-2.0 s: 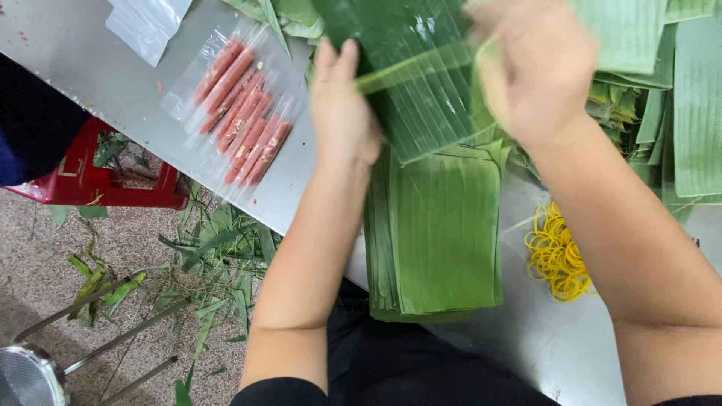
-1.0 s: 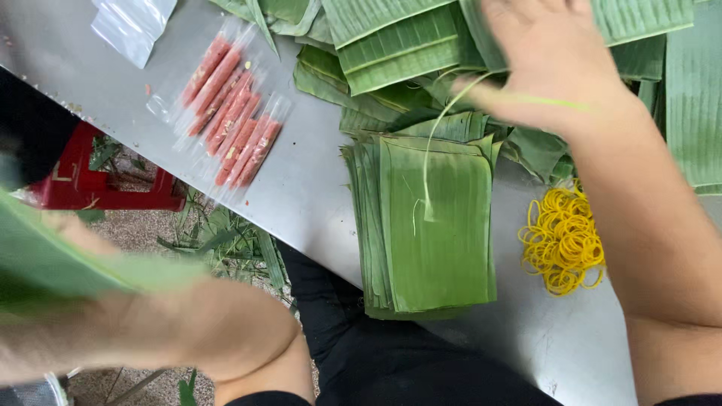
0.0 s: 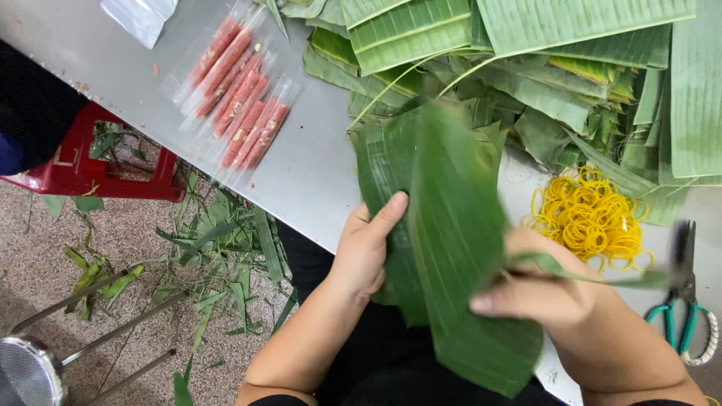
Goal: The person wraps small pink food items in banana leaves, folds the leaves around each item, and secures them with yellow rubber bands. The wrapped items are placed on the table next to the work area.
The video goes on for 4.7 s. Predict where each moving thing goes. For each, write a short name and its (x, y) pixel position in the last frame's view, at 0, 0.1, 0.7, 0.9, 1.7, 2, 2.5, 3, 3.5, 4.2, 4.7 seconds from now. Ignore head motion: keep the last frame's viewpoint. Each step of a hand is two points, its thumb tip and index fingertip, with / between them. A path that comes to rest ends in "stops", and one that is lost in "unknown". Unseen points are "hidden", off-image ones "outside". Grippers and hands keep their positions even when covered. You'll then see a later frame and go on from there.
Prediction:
dark green banana leaf piece: (434, 242) (435, 231) (406, 197) (377, 220) (191, 203) (323, 195) (427, 244) (463, 292) (544, 185) (453, 209) (469, 210)
pink meat stick in plastic: (266, 136) (266, 136) (266, 136) (266, 136) (266, 136) (266, 136) (266, 136) (266, 136) (266, 136) (288, 130) (442, 228)
left hand: (393, 199)/(413, 196) (403, 209)/(424, 200) (406, 227)/(420, 214) (369, 191)/(362, 173) (220, 243)/(190, 219) (332, 231)/(324, 189) (380, 197)/(426, 205) (477, 290)/(468, 275) (405, 75)/(406, 60) (294, 132)/(281, 128) (420, 228)/(428, 212)
right hand: (474, 276)/(452, 230) (459, 259)/(433, 212) (452, 236)/(451, 195) (499, 222)/(481, 204) (414, 137)/(410, 114) (411, 103)/(392, 119) (442, 316)/(408, 260) (478, 260)/(486, 245) (530, 221)/(530, 214) (441, 265)/(423, 233) (481, 256)/(464, 265)

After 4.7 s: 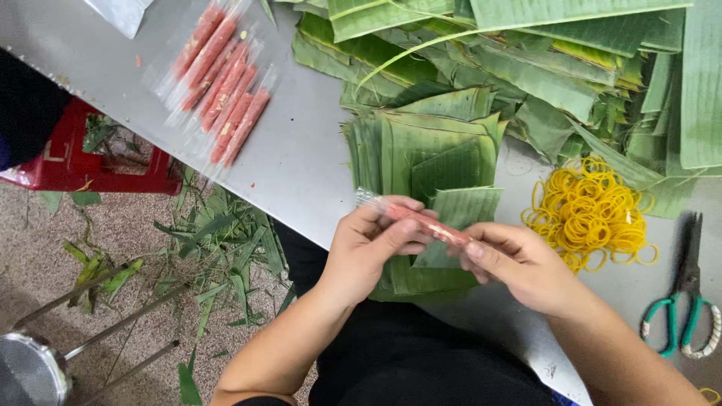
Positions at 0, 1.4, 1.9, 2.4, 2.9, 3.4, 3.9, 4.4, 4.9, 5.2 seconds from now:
dark green banana leaf piece: (457, 203) (448, 197) (428, 182) (424, 215) (421, 216) (429, 194) hidden hidden hidden hidden
pink meat stick in plastic: (426, 223) hidden (402, 188) (398, 226) (397, 224) hidden hidden hidden hidden hidden
rectangular banana leaf wrapper: (412, 158) (412, 158) (422, 221) (422, 183) (419, 184) (433, 215) (427, 215) (421, 185) (423, 148) (426, 209)
left hand: (407, 222)/(416, 206) (433, 228)/(429, 208) (409, 282)/(422, 253) (406, 289)/(413, 260) (408, 291)/(396, 284) (416, 232)/(420, 217) (423, 231)/(422, 211) (410, 200)/(411, 176) (418, 170)/(420, 121) (432, 238)/(440, 191)
right hand: (472, 249)/(455, 259) (453, 227)/(454, 206) (447, 206)/(437, 180) (444, 288)/(431, 222) (454, 287)/(432, 218) (442, 223)/(453, 203) (440, 230)/(436, 202) (435, 197)/(430, 166) (435, 169)/(435, 132) (455, 220)/(437, 213)

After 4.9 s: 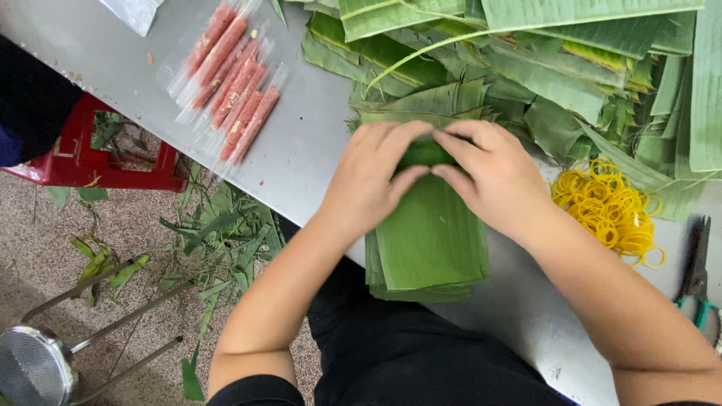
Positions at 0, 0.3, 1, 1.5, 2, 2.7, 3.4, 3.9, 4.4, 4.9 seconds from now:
rectangular banana leaf wrapper: (426, 152) (427, 213) (445, 240) (429, 255) (438, 280) (453, 248) (463, 279) (436, 262) (416, 267) (435, 262)
yellow rubber band: hidden hidden hidden hidden hidden hidden hidden hidden (451, 242) (460, 216)
left hand: (421, 174)/(423, 126) (433, 242)/(442, 195) (439, 273)/(429, 177) (437, 280)/(441, 211) (425, 269)/(474, 278) (442, 278)/(457, 215) (475, 313)/(467, 226) (445, 320)/(427, 207) (397, 318)/(424, 206) (438, 303)/(428, 210)
right hand: (438, 173)/(438, 136) (457, 224)/(440, 217) (457, 280)/(455, 209) (432, 301)/(423, 238) (430, 291)/(434, 263) (493, 235)/(462, 219) (479, 240)/(461, 236) (548, 215)/(553, 209) (466, 241)/(458, 249) (497, 211)/(481, 218)

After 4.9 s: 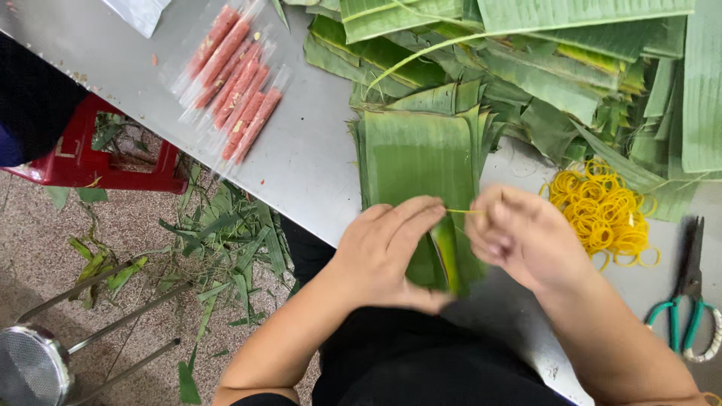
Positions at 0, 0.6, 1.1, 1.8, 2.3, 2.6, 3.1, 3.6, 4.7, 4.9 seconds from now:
rectangular banana leaf wrapper: (438, 257) (424, 227) (439, 263) (422, 272) (316, 160) (289, 140) stops
yellow rubber band: (463, 211) (462, 209) (462, 208) (445, 278) (317, 159) (306, 152) (285, 140) stops
large pale banana leaf: (587, 14) (587, 14) (587, 14) (587, 14) outside (596, 8) (449, 96) (527, 98) outside outside
banana leaf strip: hidden hidden hidden hidden hidden hidden (324, 97) (326, 140) (108, 210) (135, 133)
left hand: (439, 299)/(430, 206) (422, 256)/(439, 186) (456, 278)/(425, 223) (412, 324)/(440, 213) (338, 196)/(292, 129) (333, 167)/(327, 134) (362, 138)/(378, 130) (324, 121)/(366, 113) (58, 199)/(27, 163) (262, 211)/(302, 194)
right hand: (499, 206)/(483, 214) (441, 297)/(444, 273) (457, 234)/(448, 183) (459, 226)/(437, 236) (538, 27)/(501, 43) (552, 69)/(551, 103) (524, 144)/(520, 129) (523, 177)/(517, 158) outside (519, 9)/(435, 31)

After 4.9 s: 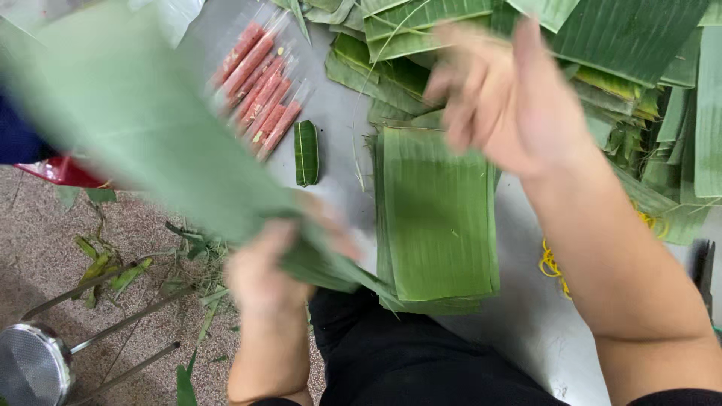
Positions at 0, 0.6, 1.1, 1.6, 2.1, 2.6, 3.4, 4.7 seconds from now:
banana leaf strip: (169, 141) (420, 263) (456, 260) (430, 207) (437, 206) (437, 206) (441, 206) (435, 222)
pink meat stick in plastic: (279, 132) (279, 132) (279, 132) (281, 123) (412, 227) (449, 234) hidden hidden
rectangular banana leaf wrapper: (438, 214) (438, 214) (438, 214) (438, 214) (438, 214) (438, 214) (438, 214) (439, 180)
left hand: (283, 220)/(321, 205) (422, 211)/(436, 204) (438, 273)/(431, 262) (283, 136)/(271, 118) (396, 230)/(396, 208) (416, 241)/(404, 238) (425, 260)/(425, 235) (416, 284)/(426, 265)
right hand: (539, 42)/(457, 57) (467, 255)/(434, 248) (478, 229)/(480, 221) (444, 277)/(412, 246) (455, 254)/(442, 228) (467, 243)/(481, 243) (454, 256)/(450, 230) (457, 253)/(448, 225)

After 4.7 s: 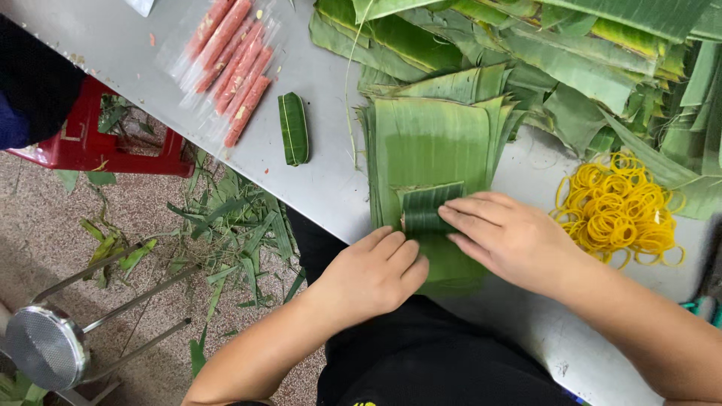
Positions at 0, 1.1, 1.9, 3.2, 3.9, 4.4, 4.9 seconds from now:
large pale banana leaf: outside outside outside outside (596, 23) outside hidden
banana leaf strip: (429, 209) (443, 199) hidden hidden hidden hidden hidden
rectangular banana leaf wrapper: (432, 164) (439, 210) (437, 221) (421, 134) (364, 182) (183, 181) (419, 224)
left hand: (410, 274)/(420, 254) (429, 208)/(423, 190) (423, 243)/(427, 212) (412, 156)/(417, 114) (382, 206)/(375, 167) (210, 191)/(170, 157) (441, 241)/(411, 163)
right hand: (454, 241)/(444, 212) (457, 223)/(459, 192) (450, 238)/(445, 207) (432, 157)/(434, 105) (476, 152)/(474, 105) (453, 43)/outside (433, 284)/(420, 212)

